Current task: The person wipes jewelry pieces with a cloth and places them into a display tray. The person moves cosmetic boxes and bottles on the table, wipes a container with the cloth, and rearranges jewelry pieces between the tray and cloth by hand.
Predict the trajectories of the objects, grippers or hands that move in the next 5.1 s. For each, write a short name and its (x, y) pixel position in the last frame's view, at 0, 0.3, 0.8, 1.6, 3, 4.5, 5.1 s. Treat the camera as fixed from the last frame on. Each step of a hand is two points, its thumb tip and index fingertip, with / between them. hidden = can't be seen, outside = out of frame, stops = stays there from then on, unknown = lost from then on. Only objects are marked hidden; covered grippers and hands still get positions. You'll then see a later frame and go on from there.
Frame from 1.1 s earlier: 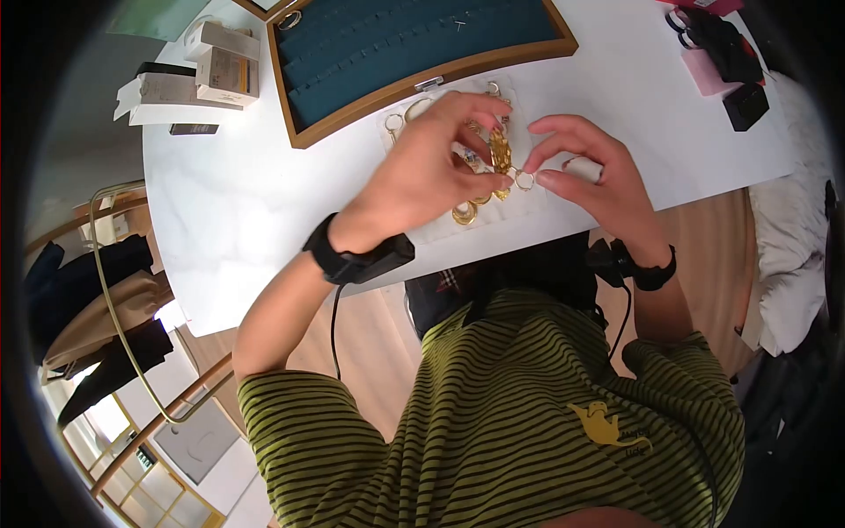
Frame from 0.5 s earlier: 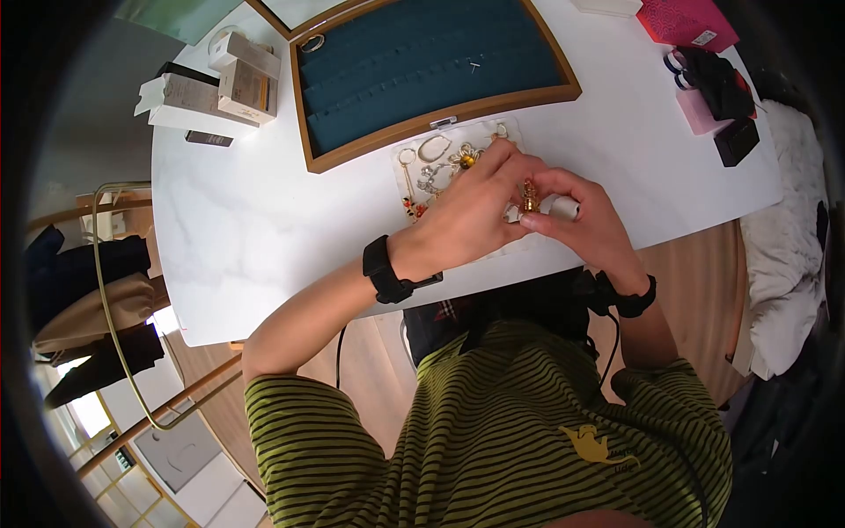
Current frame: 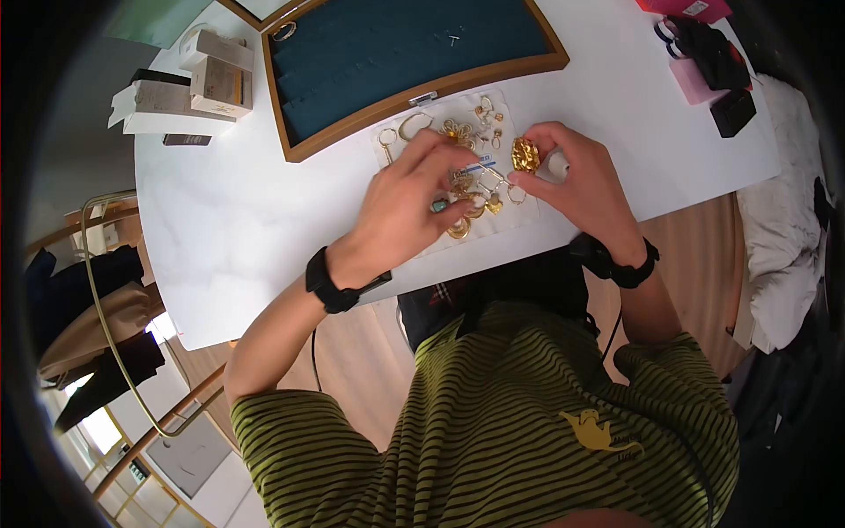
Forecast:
round textured gold brooch: (526, 154) (510, 162) stops
gold hoop jewelry piece: (284, 30) (284, 30) (284, 30) (287, 28) (431, 174) stops
small silver earring: (453, 40) (453, 40) (453, 40) (453, 40) hidden (471, 29) (477, 99)
left hand: (467, 210)/(474, 165) (433, 225)/(432, 197) (431, 217)/(432, 191) (285, 33)/(279, 33) (416, 136)/(416, 128) (461, 35)/(457, 28) (463, 94)/(473, 87)
right hand: (515, 177)/(529, 146) (505, 181)/(521, 152) (504, 186)/(518, 153) (510, 195)/(518, 150) (507, 188)/(518, 149) (513, 182)/(524, 151) (514, 182)/(524, 155)

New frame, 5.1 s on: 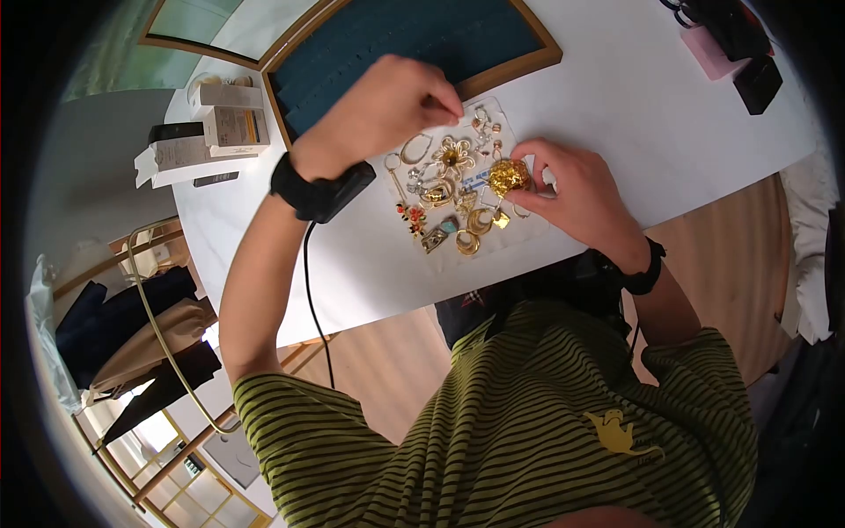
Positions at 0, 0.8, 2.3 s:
left hand: (448, 115)/(458, 105) (409, 3)/outside (437, 120)/(438, 101)

